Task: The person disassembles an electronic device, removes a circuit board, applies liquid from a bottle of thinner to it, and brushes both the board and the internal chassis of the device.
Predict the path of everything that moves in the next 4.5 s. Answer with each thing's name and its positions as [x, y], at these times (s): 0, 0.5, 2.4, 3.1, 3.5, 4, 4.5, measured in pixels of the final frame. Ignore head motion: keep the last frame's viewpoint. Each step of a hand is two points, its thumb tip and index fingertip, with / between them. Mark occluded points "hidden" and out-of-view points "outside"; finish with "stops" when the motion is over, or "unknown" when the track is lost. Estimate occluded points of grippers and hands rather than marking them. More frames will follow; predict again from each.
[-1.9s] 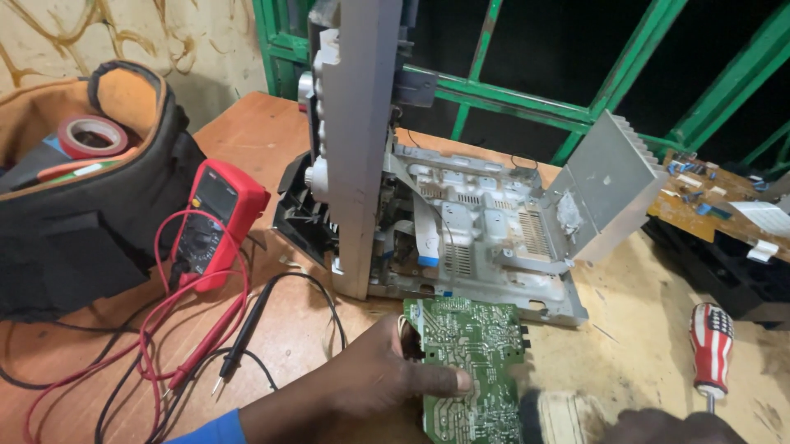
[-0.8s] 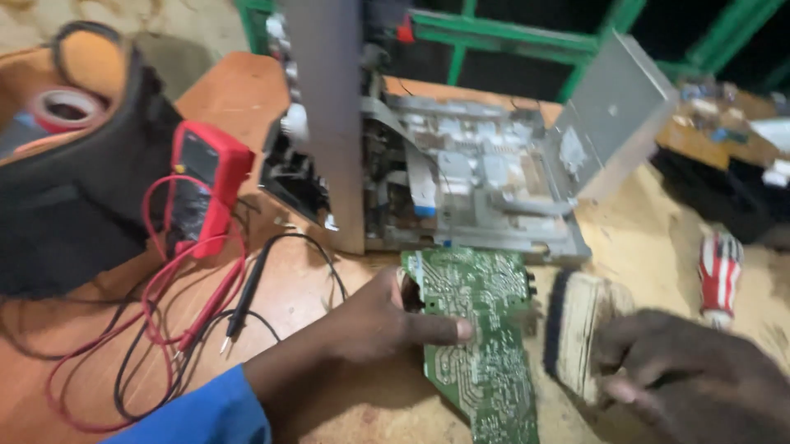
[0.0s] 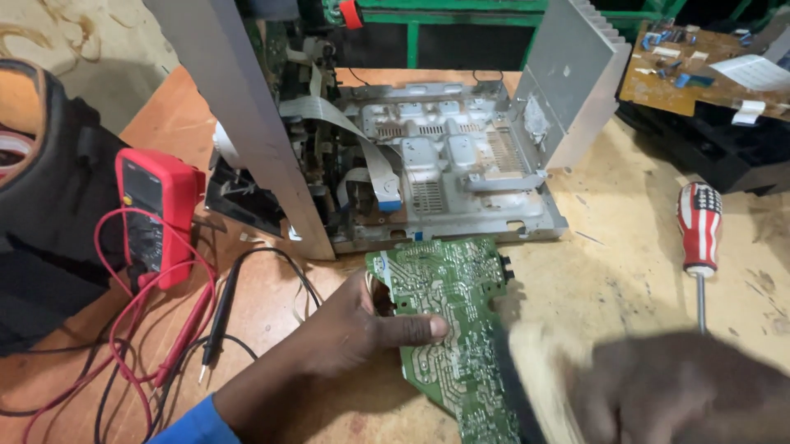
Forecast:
green circuit board: [449, 327] [459, 326] [461, 346] [470, 350] [483, 353] [491, 372] [496, 375]
wooden-handled paintbrush: [562, 392] [675, 326] [623, 246] [587, 297] [590, 269] stops
left hand: [456, 323]/[473, 287] [467, 326]/[486, 277] [443, 353]/[464, 306] [448, 360]/[478, 301] [453, 364]/[470, 315] [454, 359]/[523, 304] [459, 365]/[472, 349]
right hand: [660, 437]/outside [648, 350]/[661, 340] [671, 322]/[634, 309] [631, 333]/[586, 331] [617, 339]/[580, 320] [617, 373]/[602, 290] [624, 363]/[602, 301]

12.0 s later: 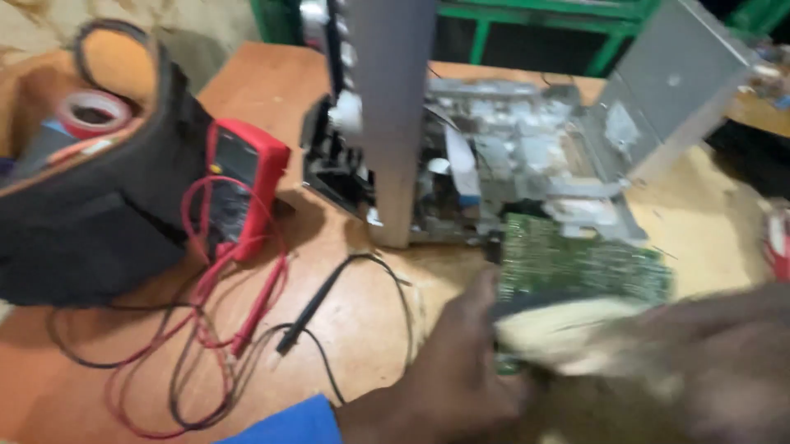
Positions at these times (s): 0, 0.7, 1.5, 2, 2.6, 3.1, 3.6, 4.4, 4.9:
green circuit board: [574, 274] [588, 264] [587, 266] [611, 275] [609, 270] [550, 241] [528, 274] [582, 338] [582, 338]
wooden-handled paintbrush: hidden hidden outside outside [674, 372] outside outside outside outside
left hand: [554, 358]/[545, 282] [555, 360]/[536, 277] [540, 328]/[503, 249] [561, 332]/[519, 244] [553, 337]/[533, 267] [502, 289]/[477, 233] [485, 279]/[441, 263] outside outside

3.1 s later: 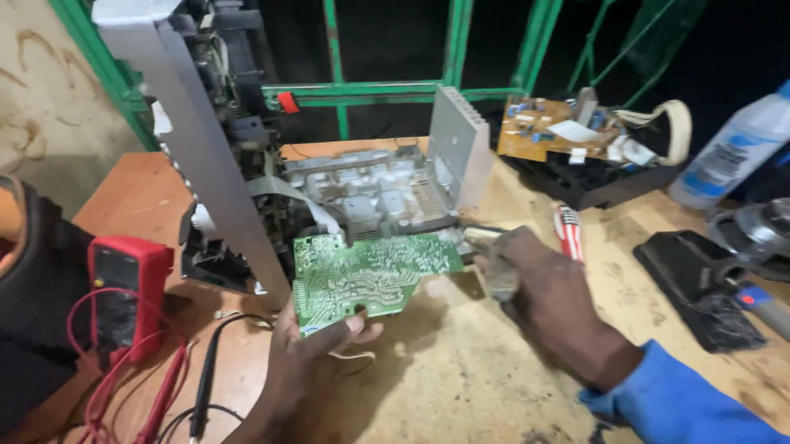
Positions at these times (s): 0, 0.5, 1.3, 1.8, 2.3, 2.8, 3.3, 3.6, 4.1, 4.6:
green circuit board: [367, 275] [383, 304] [364, 346] stops
wooden-handled paintbrush: [494, 261] [523, 270] [498, 277] stops
plastic bottle of thinner: [738, 148] [738, 148] [686, 159] [660, 183] [597, 241] [550, 292] [537, 290] [547, 300] [552, 306] [496, 279]
blue bottle cap: [785, 89] [785, 89] [737, 100] [716, 110] [667, 132] [600, 200] [570, 203] [574, 204] [588, 215] [585, 211]
left hand: [358, 322]/[346, 278] [363, 317]/[329, 312] [640, 351]/[641, 259] [617, 364]/[622, 295] [612, 328]/[529, 247] [558, 368]/[502, 280] [548, 358]/[491, 292] [556, 374]/[497, 318] [573, 400]/[509, 333] [542, 344]/[482, 295]
right hand: [478, 276]/[491, 258] [524, 305]/[493, 271] [721, 105]/[762, 78] unknown

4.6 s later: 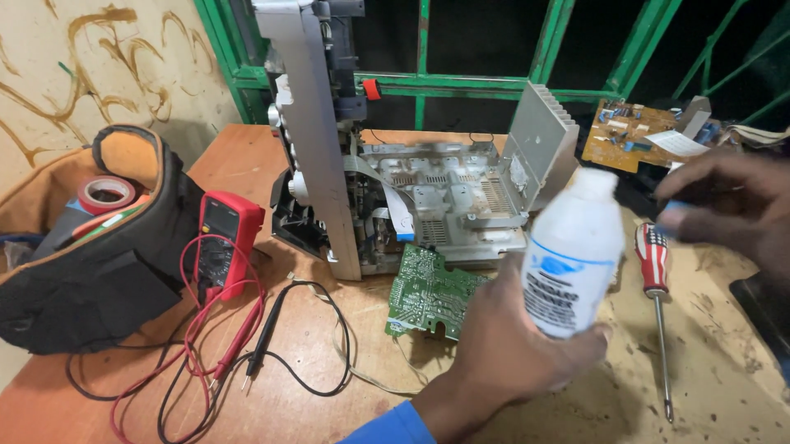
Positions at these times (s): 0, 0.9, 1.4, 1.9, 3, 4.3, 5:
green circuit board: [434, 296] [434, 296] [467, 290] [462, 297] [460, 287] [476, 296] [472, 285]
plastic bottle of thinner: [571, 259] [537, 239] [642, 172] [590, 210] [533, 164] [516, 212] [577, 166]
blue bottle cap: [673, 218] [639, 279] [618, 317] stops
left hand: [607, 328]/[550, 280] [528, 249]/[502, 204] [456, 319]/[434, 220] [444, 341]/[420, 228] [446, 339]/[407, 216] [440, 335]/[405, 215] [444, 335]/[416, 223]
right hand: [659, 222]/[662, 195] [562, 323]/[539, 266] [709, 201]/[673, 144] [623, 189]/[619, 185] [533, 148]/[563, 118] [512, 201]/[525, 161] [558, 161]/[610, 109]

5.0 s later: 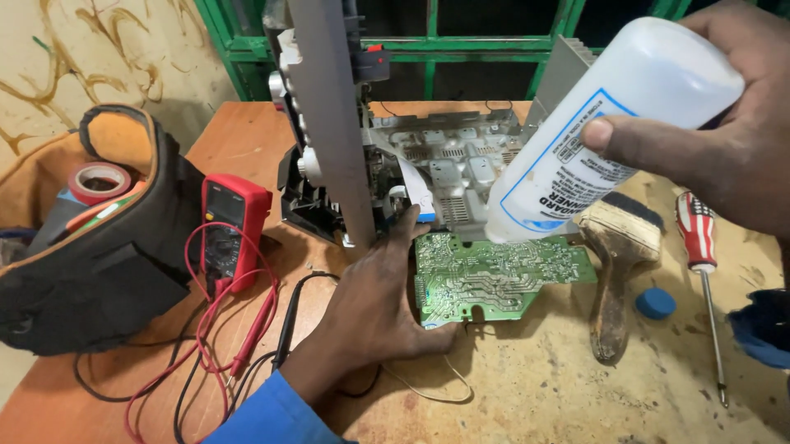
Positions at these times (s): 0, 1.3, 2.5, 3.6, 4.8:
plastic bottle of thinner: [611, 133] [662, 143] [616, 173] [538, 171] [646, 188]
right hand: [589, 129]/[652, 63] [637, 139]/[694, 77] [597, 168]/[637, 97] [531, 169]/[576, 117] [720, 172]/[698, 174]

